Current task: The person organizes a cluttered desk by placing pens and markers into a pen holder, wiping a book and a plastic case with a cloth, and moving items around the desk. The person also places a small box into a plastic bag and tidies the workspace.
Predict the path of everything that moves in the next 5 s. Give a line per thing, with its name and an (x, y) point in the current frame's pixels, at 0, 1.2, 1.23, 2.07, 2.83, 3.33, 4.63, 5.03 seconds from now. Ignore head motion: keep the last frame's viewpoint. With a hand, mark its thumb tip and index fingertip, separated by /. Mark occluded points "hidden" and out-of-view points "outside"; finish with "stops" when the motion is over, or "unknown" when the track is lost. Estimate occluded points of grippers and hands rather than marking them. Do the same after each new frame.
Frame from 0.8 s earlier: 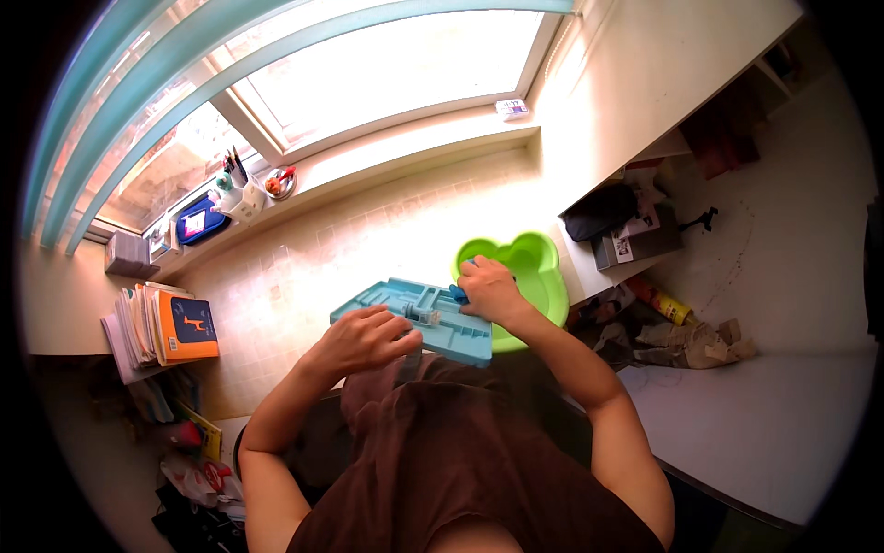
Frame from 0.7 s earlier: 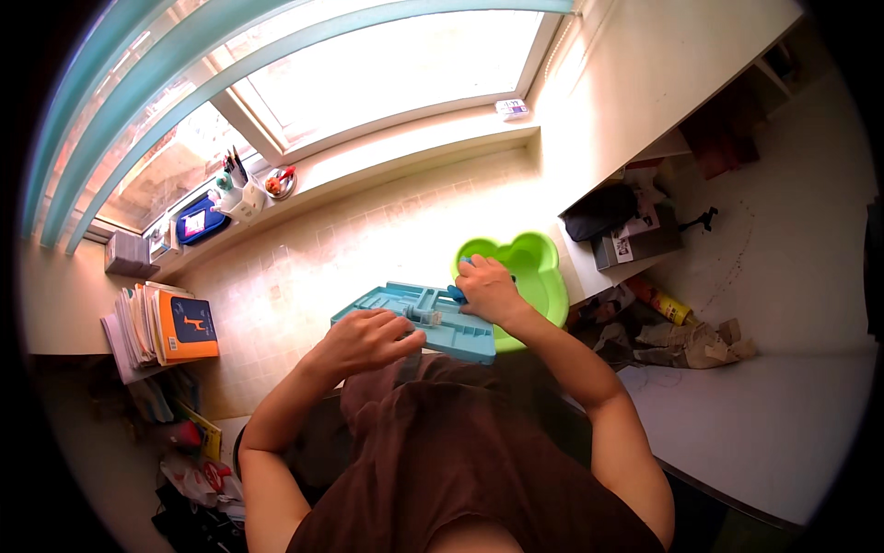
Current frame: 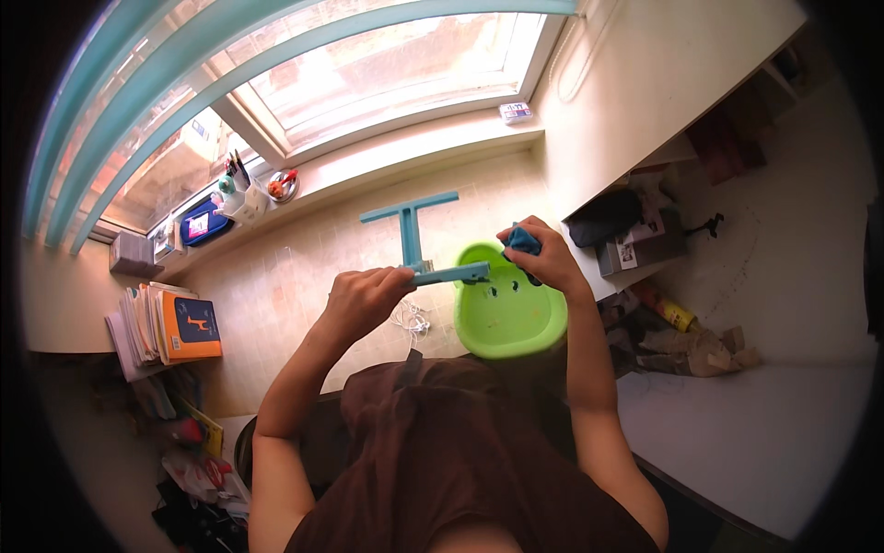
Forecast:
turquoise plastic book stand: (421, 275) (448, 291) (448, 290) (511, 181) (506, 165) stops
blue cleaning cloth: (522, 242) (513, 289) (514, 289) (548, 196) (535, 178) (537, 177) (545, 322) (534, 331)
left hand: (413, 289)/(406, 280) (445, 270)/(440, 268) (445, 269)/(442, 265) (481, 200)/(476, 187) (480, 183)/(472, 173) (476, 190)/(465, 181) (181, 450)/(157, 449) (252, 357)/(237, 329)
right hand: (504, 257)/(499, 237) (497, 283)/(506, 272) (498, 281)/(506, 270) (542, 172)/(550, 172) (531, 157)/(543, 152) (539, 155)/(545, 154) (564, 308)/(560, 307) (570, 332)/(551, 320)

